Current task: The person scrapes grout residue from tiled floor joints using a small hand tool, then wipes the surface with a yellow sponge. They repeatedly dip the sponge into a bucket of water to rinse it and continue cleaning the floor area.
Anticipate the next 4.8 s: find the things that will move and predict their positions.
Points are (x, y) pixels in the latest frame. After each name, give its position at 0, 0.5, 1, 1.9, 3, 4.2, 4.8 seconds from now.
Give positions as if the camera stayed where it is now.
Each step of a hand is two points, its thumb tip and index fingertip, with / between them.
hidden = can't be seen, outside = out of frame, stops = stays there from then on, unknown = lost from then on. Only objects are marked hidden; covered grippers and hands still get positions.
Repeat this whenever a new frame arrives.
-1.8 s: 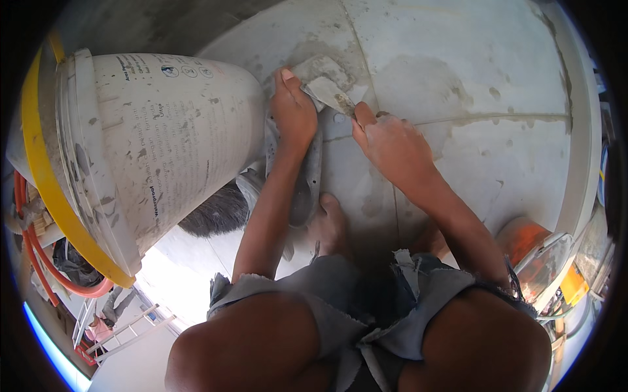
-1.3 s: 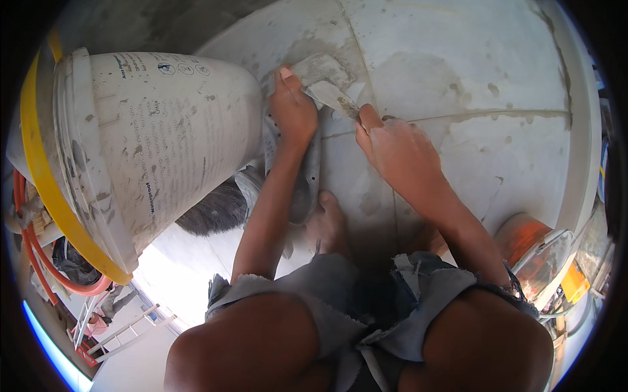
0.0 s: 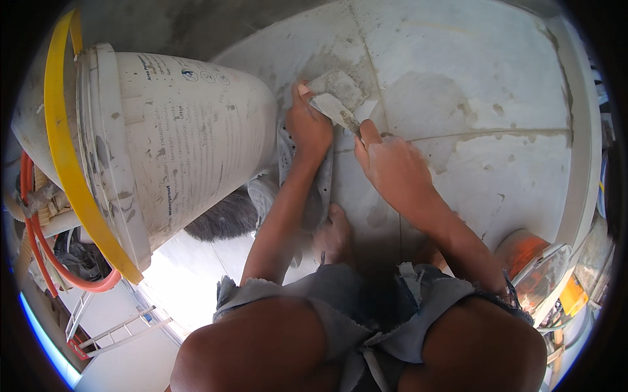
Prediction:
putty knife with wooden handle: (349, 122) (350, 99) (359, 90) (374, 120) (372, 107) (375, 116) (349, 115)
grey square block: (337, 89) (337, 97) (337, 96) (334, 97) (335, 94) (319, 76) (311, 65)
left hand: (309, 88)/(311, 83) (309, 87)/(314, 84) (308, 86)/(316, 84) (305, 88)/(310, 84) (307, 84)/(314, 84) (290, 63)/(296, 60) (274, 70)/(281, 67)
right hand: (357, 142)/(369, 136) (352, 118)/(364, 114) (363, 109)/(371, 99) (377, 136)/(387, 132) (376, 125)/(384, 122) (374, 91)/(368, 120) (357, 143)/(353, 105)

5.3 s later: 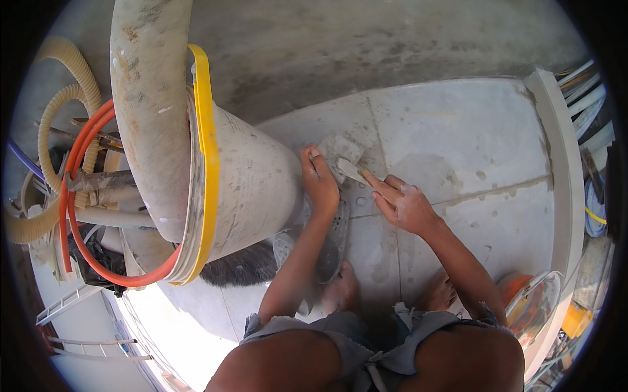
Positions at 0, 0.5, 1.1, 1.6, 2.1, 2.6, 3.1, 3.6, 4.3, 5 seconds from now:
putty knife with wooden handle: (366, 176) (401, 134) (427, 135) stops
grey square block: (339, 154) (336, 164) (358, 174) (418, 216) (532, 303) hidden hidden hidden hidden hidden
ragged yellow sponge: hidden hidden hidden (515, 311) (515, 311) (515, 311) (515, 311) (525, 312) (539, 314) (546, 329)
left hand: (315, 151)/(318, 145) (313, 158)/(314, 156) (345, 178)/(335, 162) (412, 223)/(406, 198) (445, 277)/(453, 247) (430, 246)/(435, 234) (440, 257)/(447, 248) (421, 241)/(428, 235) (529, 272)/(527, 256) (514, 348)/(534, 309)
right hand: (380, 194)/(370, 167) (398, 144)/(401, 138) (424, 150)/(428, 135) (467, 223)/(483, 198) (524, 320)/(537, 314) (502, 302)/(519, 291) (513, 298)/(522, 288) (496, 313)/(503, 304) (538, 336)/(541, 336) (544, 354)/(547, 354)

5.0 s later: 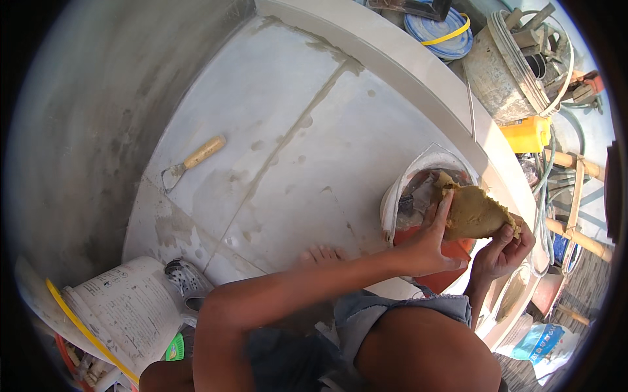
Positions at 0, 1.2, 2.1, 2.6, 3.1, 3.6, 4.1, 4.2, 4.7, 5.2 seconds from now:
grey square block: hidden hidden hidden hidden hidden hidden (440, 211) (450, 206) (487, 209) (481, 215)
ragged yellow sponge: (475, 212) (436, 202) (442, 211) (440, 217) (441, 216) (450, 216) (402, 198) (395, 195) (448, 225) (449, 218)
left hand: (459, 248)/(449, 194) (447, 198)/(441, 197) (453, 209)/(462, 218) (459, 212)/(465, 227) (459, 212)/(463, 226) (459, 209)/(460, 207) (406, 217)/(407, 176) (395, 219)/(395, 176) (438, 246)/(445, 210) (432, 237)/(434, 203)
right hand: (509, 227)/(516, 220) (456, 211)/(449, 200) (480, 213)/(470, 191) (473, 213)/(455, 197) (471, 213)/(450, 200) (461, 206)/(462, 186) (443, 216)/(454, 197) (444, 219)/(459, 200) (486, 216)/(491, 200) (463, 224)/(478, 201)

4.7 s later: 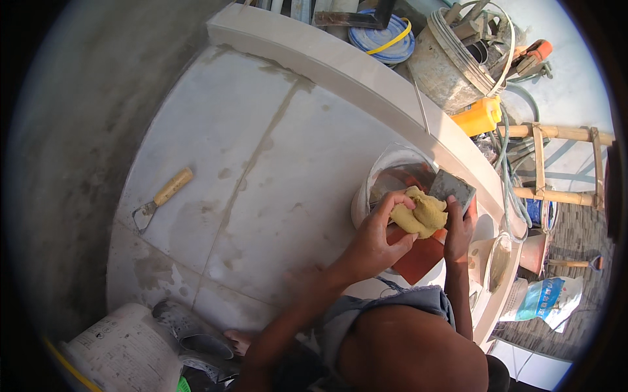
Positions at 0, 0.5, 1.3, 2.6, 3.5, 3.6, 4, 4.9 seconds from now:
grey square block: (452, 192) (448, 198) (296, 85) (176, 174) (238, 199) (240, 200) (280, 190) (281, 212)
ragged yellow sponge: (420, 213) (420, 208) (286, 157) (191, 195) (270, 234) (266, 231) (289, 233) (272, 216)
left hand: (414, 235)/(414, 201) (406, 229)/(401, 197) (248, 149)/(262, 123) (217, 195)/(215, 183) (232, 204)/(244, 186) (238, 209)/(246, 187) (251, 226)/(260, 189) (256, 201)/(267, 184)
right hand: (453, 198)/(455, 182) (433, 210)/(442, 186) (329, 265)/(277, 26) (162, 190)/(161, 125) (241, 243)/(195, 191) (236, 212)/(214, 137) (276, 129)/(272, 152) (286, 193)/(249, 191)

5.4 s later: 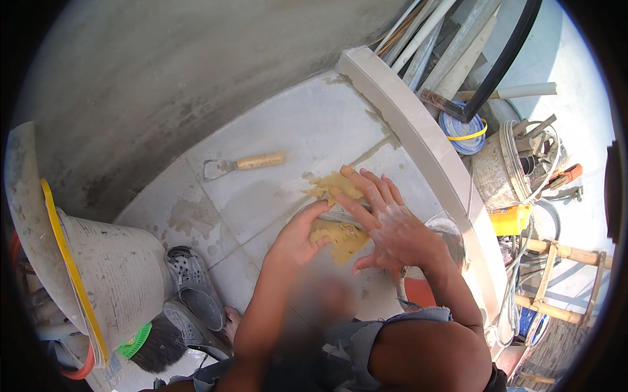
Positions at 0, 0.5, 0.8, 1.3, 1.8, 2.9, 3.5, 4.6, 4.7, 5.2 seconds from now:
grey square block: (341, 214) (333, 211) (336, 193) (333, 200) hidden hidden hidden hidden hidden hidden
ragged yellow sponge: (337, 218) (339, 206) (348, 203) (335, 202) (328, 191) (237, 228) (262, 215) (277, 208) (325, 161) (329, 153)
left hand: (325, 206)/(330, 201) (322, 200)/(335, 198) (329, 221)/(343, 190) (353, 205)/(333, 180) (317, 177)/(315, 188) (215, 279)/(212, 259) (211, 280)/(211, 262) (219, 270)/(208, 253) (231, 265)/(218, 246) (238, 260)/(220, 241)
right hand: (359, 257)/(343, 193) (351, 226)/(337, 205) (356, 211)/(352, 190) (339, 226)/(344, 183) (316, 191)/(318, 168) (242, 250)/(229, 230) (258, 243)/(247, 222) (278, 218)/(274, 197) (314, 173)/(323, 155) (316, 168)/(323, 148)

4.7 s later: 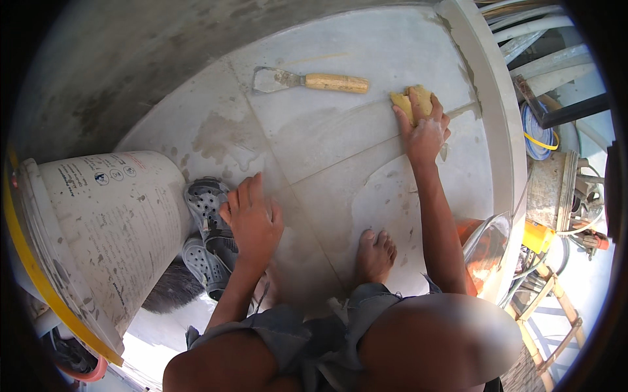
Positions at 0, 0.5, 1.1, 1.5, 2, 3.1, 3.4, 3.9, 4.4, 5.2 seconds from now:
ragged yellow sponge: (412, 104) (419, 97) (438, 146) (400, 143) (394, 113) (364, 137) (438, 132) (439, 171) (402, 222) (386, 269)
left hand: (271, 201)/(260, 175) (281, 195)/(263, 170) (277, 193)/(259, 168) (270, 192)/(256, 170) (269, 194)/(256, 173) (272, 199)/(255, 175) (273, 195)/(257, 171) (270, 190)/(258, 169) (268, 182)/(257, 163) (267, 190)/(254, 170)
right hand: (397, 113)/(411, 96) (400, 107)/(413, 88) (417, 153)/(432, 138) (391, 154)/(406, 136) (383, 124)/(399, 104) (362, 147)/(373, 123) (417, 138)/(434, 124) (415, 175)/(434, 162) (384, 242)/(397, 222) (373, 280)/(379, 263)

